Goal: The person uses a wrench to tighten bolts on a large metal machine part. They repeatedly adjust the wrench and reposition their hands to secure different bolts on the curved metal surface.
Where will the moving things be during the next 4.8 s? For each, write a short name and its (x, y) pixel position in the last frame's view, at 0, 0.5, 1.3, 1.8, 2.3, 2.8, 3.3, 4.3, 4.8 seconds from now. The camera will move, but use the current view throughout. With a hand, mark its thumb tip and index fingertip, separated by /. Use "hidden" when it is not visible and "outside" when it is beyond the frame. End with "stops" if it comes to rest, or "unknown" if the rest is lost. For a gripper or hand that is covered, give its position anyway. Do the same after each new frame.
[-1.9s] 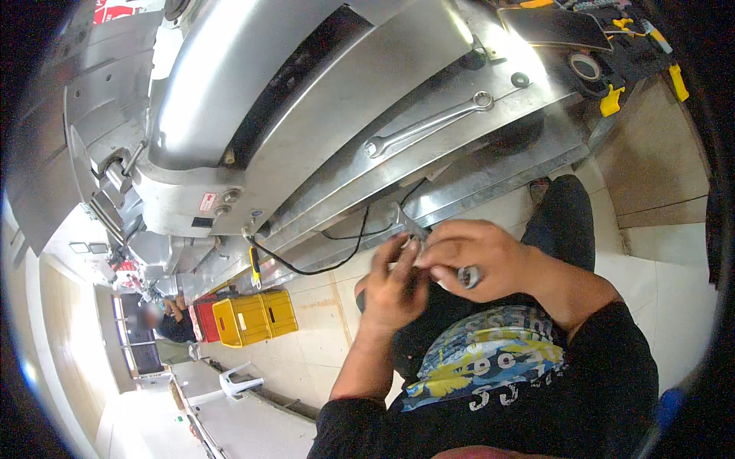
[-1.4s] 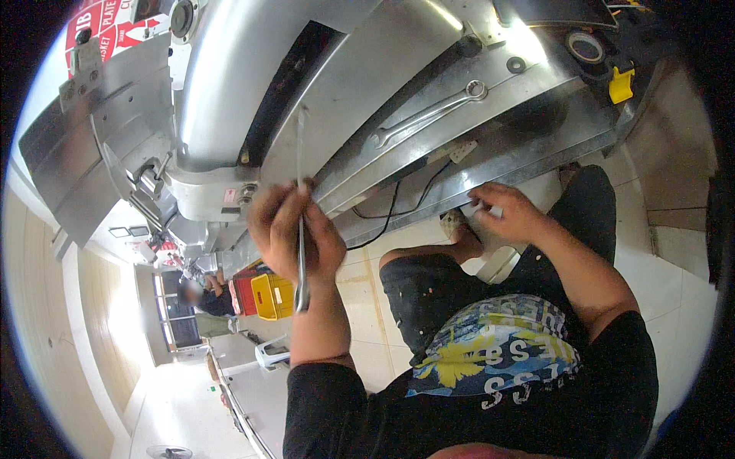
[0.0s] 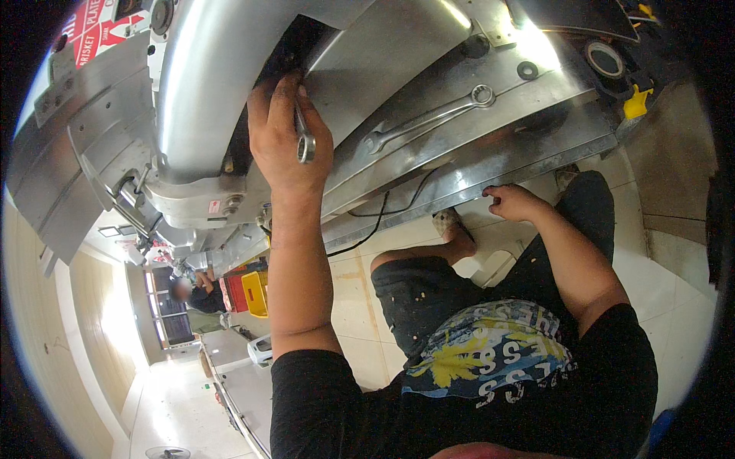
silver combination wrench: (302, 124) (315, 124) hidden hidden hidden (389, 54) (351, 81) (296, 128) (432, 24)
left hand: (302, 91)/(296, 72) (311, 92)/(293, 74) (286, 86)/(285, 85) (294, 79)/(297, 69) (293, 84)/(292, 78) (293, 81)/(296, 72) (291, 82)/(294, 74) (290, 87)/(291, 80) (287, 83)/(292, 80)
right hand: (493, 211)/(485, 196) (306, 168)/(290, 121) (358, 18)/(359, 10) (360, 11)/outside (319, 60)/(319, 52) (379, 68)/(372, 54) (388, 25)/(373, 13) (299, 162)/(290, 152) (379, 38)/(367, 27)

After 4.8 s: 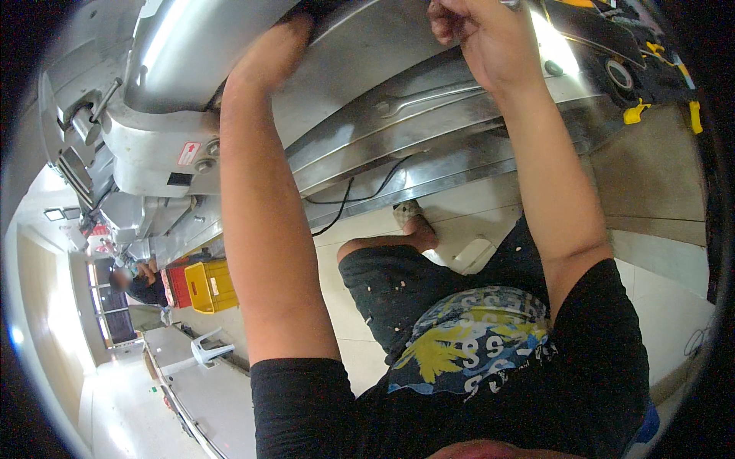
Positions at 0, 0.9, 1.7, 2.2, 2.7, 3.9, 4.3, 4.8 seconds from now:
silver combination wrench: (508, 3) hidden hidden hidden hidden (503, 182) (439, 34) outside
left hand: (303, 27)/(302, 29) (294, 33)/(288, 42) (292, 41)/(299, 32) (291, 39)/(300, 32) (301, 38)/(302, 34) (322, 14)/(314, 24) (314, 22)/(315, 31) (316, 20)/(317, 29)
right hand: outside outside outside outside outside (498, 235)/(489, 215) (487, 57)/(463, 57) outside

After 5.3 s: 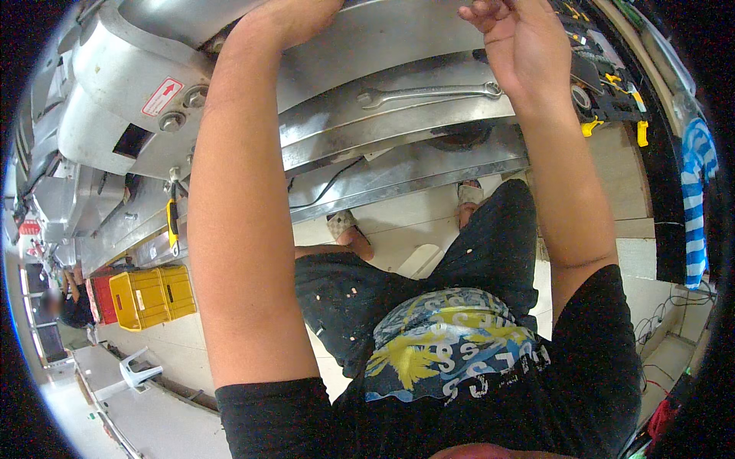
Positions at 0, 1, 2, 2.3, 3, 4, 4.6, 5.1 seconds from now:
silver combination wrench: hidden hidden hidden (426, 8) hidden (321, 55) (439, 14) (398, 30)
left hand: (319, 3)/(311, 14) (313, 4)/(306, 15) (306, 7)/(300, 17) (308, 6)/(302, 16) (307, 4)/(299, 12) outside/(301, 0) (304, 2)/(296, 10) (301, 11)/(294, 16)
right hand: outside outside outside (395, 26)/(401, 2) (489, 4)/outside (295, 75)/(313, 43) (401, 19)/outside outside

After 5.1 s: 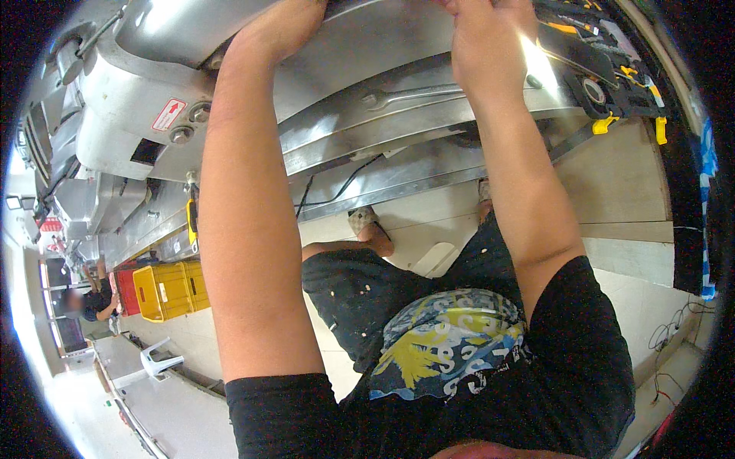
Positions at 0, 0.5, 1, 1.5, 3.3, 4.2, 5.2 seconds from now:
silver combination wrench: (387, 33) (344, 60) (304, 91) (420, 11) (312, 47) hidden hidden
left hand: (303, 16)/(297, 20) (303, 22)/(299, 26) outside (301, 3)/(298, 1) outside outside/(294, 2) (302, 2)/(294, 10)
right hand: outside outside (293, 101)/(285, 79) (418, 27)/(418, 3) (282, 108)/(268, 91) outside outside

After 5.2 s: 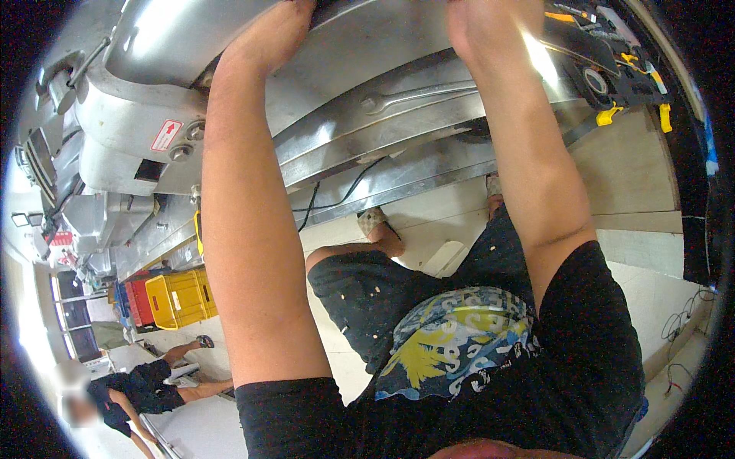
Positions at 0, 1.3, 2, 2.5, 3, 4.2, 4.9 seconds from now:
silver combination wrench: hidden (415, 2) (354, 35) (460, 49) (506, 159) (411, 5) outside
left hand: (294, 8)/(288, 17) (300, 2)/(296, 6) outside (303, 6)/(296, 14) (308, 0)/outside outside outside
right hand: outside outside (340, 68)/(323, 55) (537, 158)/(540, 126) (511, 214)/(529, 165) (430, 3)/outside outside

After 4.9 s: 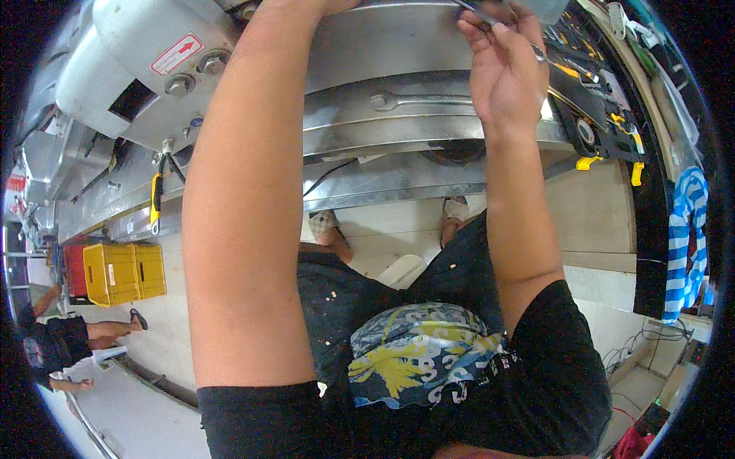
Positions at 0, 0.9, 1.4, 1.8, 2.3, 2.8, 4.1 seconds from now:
silver combination wrench: (487, 20) (451, 55) (489, 19) (476, 17) (477, 15) (481, 21) outside
right hand: (499, 27)/(506, 1) (424, 66)/(427, 39) (483, 30)/(498, 1) (460, 20)/outside (520, 41)/(522, 14) (513, 39)/(514, 16) (497, 20)/outside

